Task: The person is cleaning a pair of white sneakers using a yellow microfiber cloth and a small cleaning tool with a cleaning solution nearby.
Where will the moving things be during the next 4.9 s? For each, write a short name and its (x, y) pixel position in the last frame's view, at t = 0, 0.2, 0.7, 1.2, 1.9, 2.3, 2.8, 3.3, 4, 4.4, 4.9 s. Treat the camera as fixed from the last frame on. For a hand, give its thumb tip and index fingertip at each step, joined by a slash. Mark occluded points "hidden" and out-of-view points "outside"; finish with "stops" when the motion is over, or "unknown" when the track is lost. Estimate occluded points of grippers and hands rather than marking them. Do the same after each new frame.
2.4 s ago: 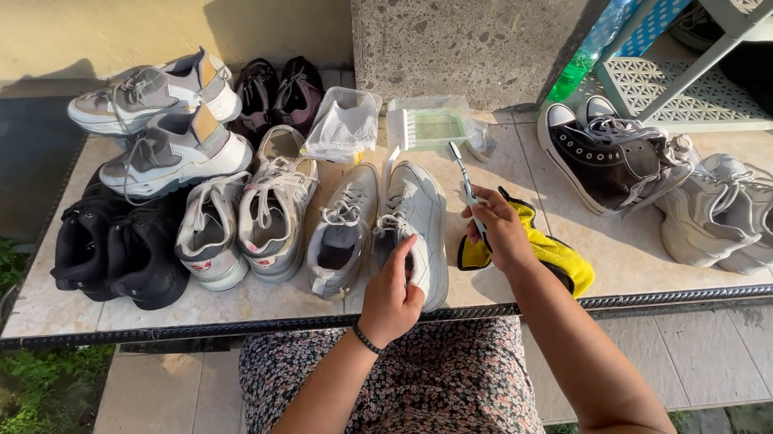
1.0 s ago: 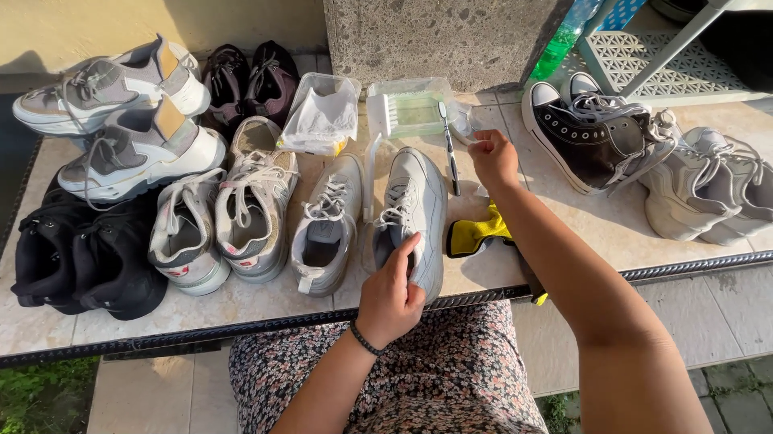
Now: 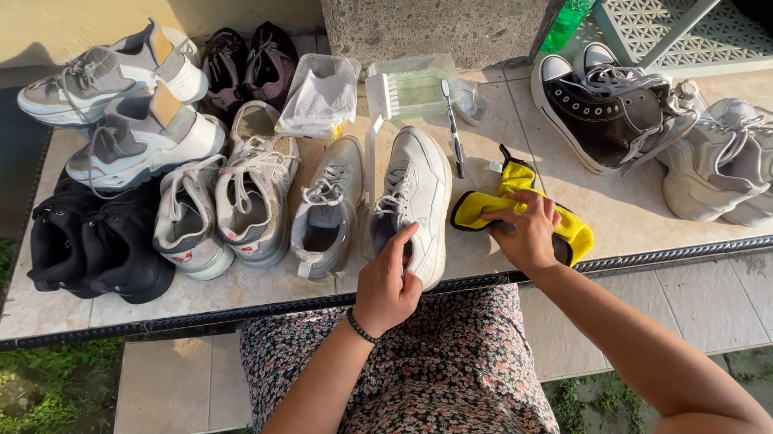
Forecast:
white lace-up sneaker: (412, 203) (411, 204) (418, 204) (415, 216) (416, 212) (407, 218) (408, 221) (405, 224) (407, 225) (409, 230) (416, 216)
yellow microfiber cloth: (522, 215) (521, 215) (491, 218) (467, 202) (467, 197) (468, 205) (465, 216) (465, 215) (461, 215) (460, 214) (475, 211)
left hand: (407, 275)/(414, 224) (407, 275)/(414, 224) (423, 281)/(429, 234) (420, 278)/(439, 239) (420, 279)/(431, 240) (418, 265)/(403, 223) (424, 259)/(402, 221) (404, 241)/(395, 211) (402, 239)/(400, 207) (403, 239)/(401, 206) (397, 241)/(397, 206)
right hand: (490, 230)/(488, 216) (500, 222)/(499, 212) (474, 161)/(472, 161) (432, 154)/(426, 138) (437, 154)/(439, 123) (433, 160)/(428, 128) (416, 184)/(420, 148) (424, 177)/(415, 156) (430, 194)/(422, 177) (433, 202)/(419, 194) (520, 201)/(506, 193)

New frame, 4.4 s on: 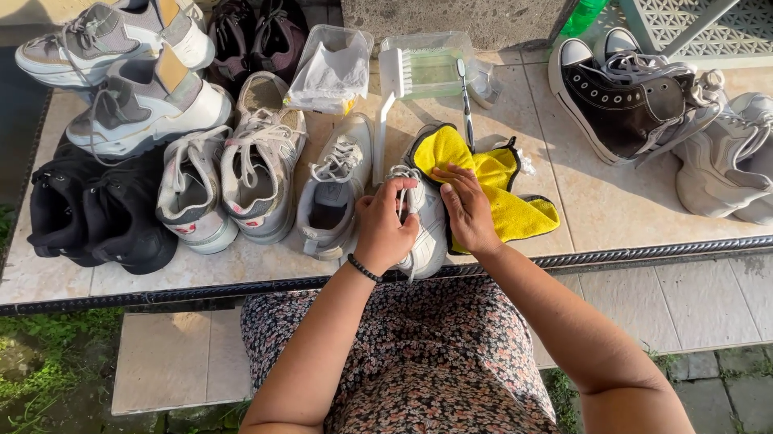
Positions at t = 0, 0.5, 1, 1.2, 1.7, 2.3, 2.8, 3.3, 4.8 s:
yellow microfiber cloth: (488, 192) (496, 190) (494, 203) (489, 203) (475, 195) (471, 187) (472, 186) (472, 190) (470, 194)
left hand: (413, 221)/(413, 186) (407, 223)/(409, 186) (416, 218)/(422, 184) (411, 217)/(416, 185) (400, 218)/(390, 174) (401, 219)/(382, 162) (404, 218)/(392, 161) (403, 221)/(396, 167) (408, 222)/(396, 160)
right hand: (446, 184)/(432, 175) (534, 187)/(520, 178) (445, 196)/(438, 187) (436, 173)/(427, 157) (436, 188)/(417, 179) (418, 172)/(411, 154) (425, 168)/(415, 148) (431, 166)/(420, 144) (419, 190)/(408, 166)

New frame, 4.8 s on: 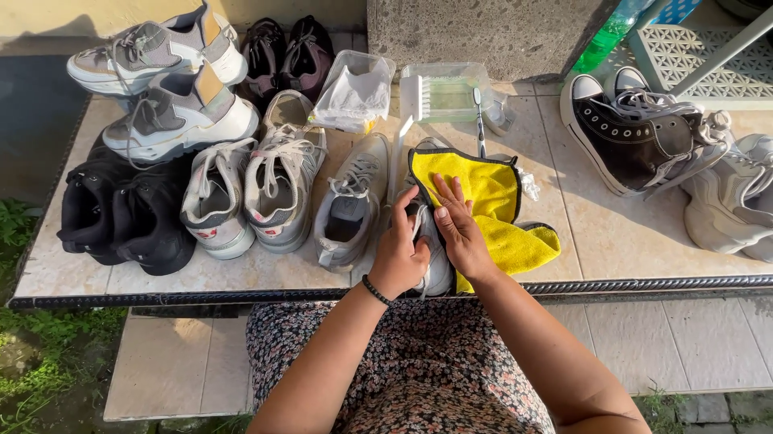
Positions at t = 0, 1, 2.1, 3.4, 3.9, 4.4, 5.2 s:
white lace-up sneaker: (425, 225) (426, 218) (423, 216) (433, 225) (433, 225) (443, 220) (434, 210)
yellow microfiber cloth: (486, 215) (488, 219) (485, 222) (492, 229) (491, 229) (497, 230) (488, 232)
left hand: (425, 239)/(417, 179) (425, 234)/(416, 187) (429, 237)/(416, 188) (436, 243)/(427, 181) (444, 242)/(431, 191) (434, 240)/(428, 190) (433, 242)/(424, 184)
right hand: (437, 209)/(426, 185) (445, 227)/(434, 200) (440, 246)/(434, 212) (454, 255)/(443, 223) (447, 234)/(438, 204) (499, 225)/(474, 214) (446, 247)/(435, 218)

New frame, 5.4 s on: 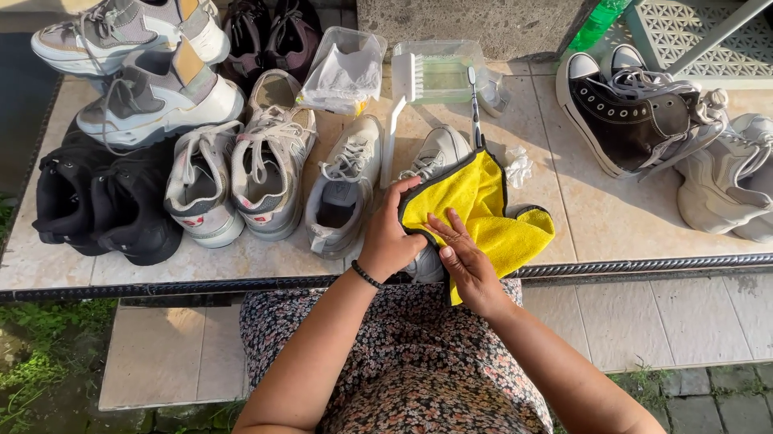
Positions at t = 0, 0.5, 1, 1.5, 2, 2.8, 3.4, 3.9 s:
white lace-up sneaker: (429, 187) (429, 203) (424, 206) (429, 199) (427, 202) (426, 196) (428, 183) (436, 196)
yellow microfiber cloth: (479, 217) (489, 219) (479, 201) (491, 221) (491, 220) (485, 232) (482, 221) (498, 204)
left hand: (423, 232)/(419, 174) (437, 234)/(430, 183) (433, 237)/(433, 190) (431, 238)/(423, 189) (425, 230)/(422, 183) (414, 231)/(405, 187) (444, 249)/(402, 179) (446, 241)/(422, 178)
right hand: (443, 247)/(426, 224) (453, 206)/(444, 185) (436, 153)/(427, 137) (448, 227)/(441, 203) (451, 189)/(445, 164) (494, 213)/(475, 209) (428, 241)/(413, 222) (533, 166)/(509, 162)

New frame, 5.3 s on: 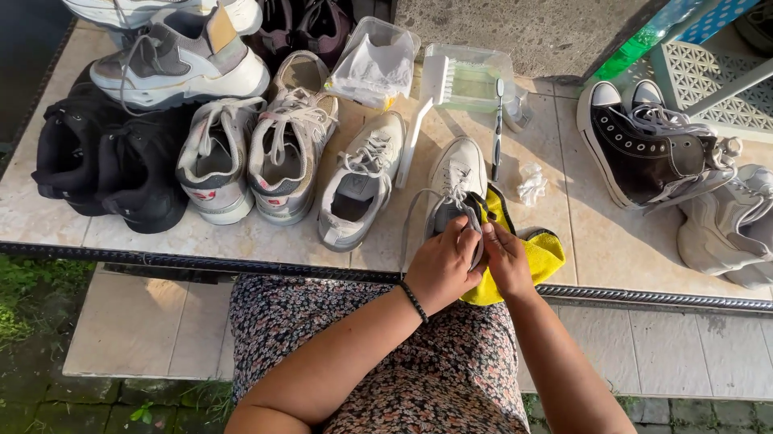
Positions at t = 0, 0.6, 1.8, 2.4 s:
left hand: (483, 264)/(476, 237) (459, 266)/(462, 203) (458, 257)/(456, 199) (447, 258)/(450, 203)
right hand: (485, 225)/(472, 226) (469, 220)/(466, 202) (466, 247)/(461, 226) (474, 228)/(468, 203)

